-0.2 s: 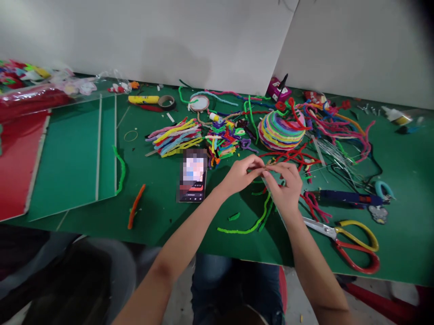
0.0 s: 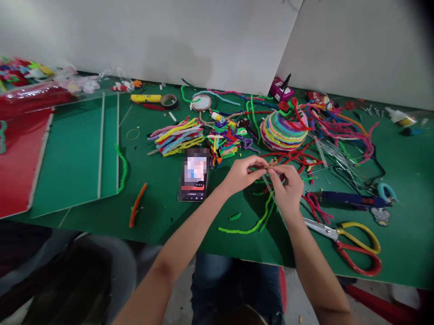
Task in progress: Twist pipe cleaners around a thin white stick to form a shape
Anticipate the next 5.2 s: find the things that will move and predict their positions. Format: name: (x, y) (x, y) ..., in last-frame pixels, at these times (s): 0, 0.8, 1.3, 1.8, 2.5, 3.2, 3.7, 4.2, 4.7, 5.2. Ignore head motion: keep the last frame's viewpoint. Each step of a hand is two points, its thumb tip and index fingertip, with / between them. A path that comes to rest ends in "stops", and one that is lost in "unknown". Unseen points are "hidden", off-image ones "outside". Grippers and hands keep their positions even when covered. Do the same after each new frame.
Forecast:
thin translucent white stick: (270, 189) (271, 188) (271, 188) (270, 188) (267, 189) (282, 215) (285, 221) (281, 214) stops
small tan pipe cleaner piece: (269, 167) (269, 167) (271, 168) (269, 168) (269, 168) (275, 179) (275, 198) (271, 193) stops
left hand: (268, 171)/(267, 167) (269, 171)/(268, 169) (268, 170)/(269, 168) (267, 172)/(266, 173) (267, 173)/(268, 170) (275, 184)/(271, 177) (276, 205)/(271, 196) (269, 200)/(263, 191) (268, 201)/(266, 191) (268, 203)/(260, 193)
right hand: (269, 171)/(268, 169) (273, 169)/(269, 171) (273, 170)/(270, 171) (270, 172)/(269, 174) (271, 170)/(269, 171) (282, 184)/(279, 173) (275, 195)/(268, 191) (273, 194)/(269, 193) (271, 191)/(268, 192) (269, 192)/(267, 193)

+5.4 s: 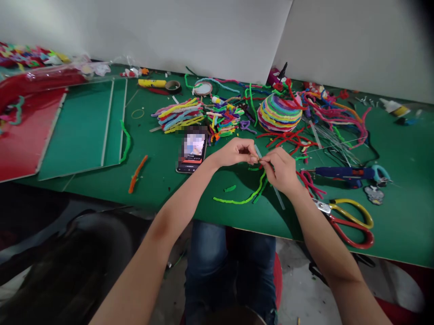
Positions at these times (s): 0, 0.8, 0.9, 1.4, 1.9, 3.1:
left hand: (260, 163)/(253, 160) (263, 160)/(267, 153) (265, 155)/(265, 152) (264, 158)/(261, 160) (265, 164)/(266, 166) (265, 164)/(264, 166)
right hand: (262, 162)/(260, 164) (267, 156)/(264, 156) (267, 155)/(265, 156) (265, 159)/(263, 161) stops

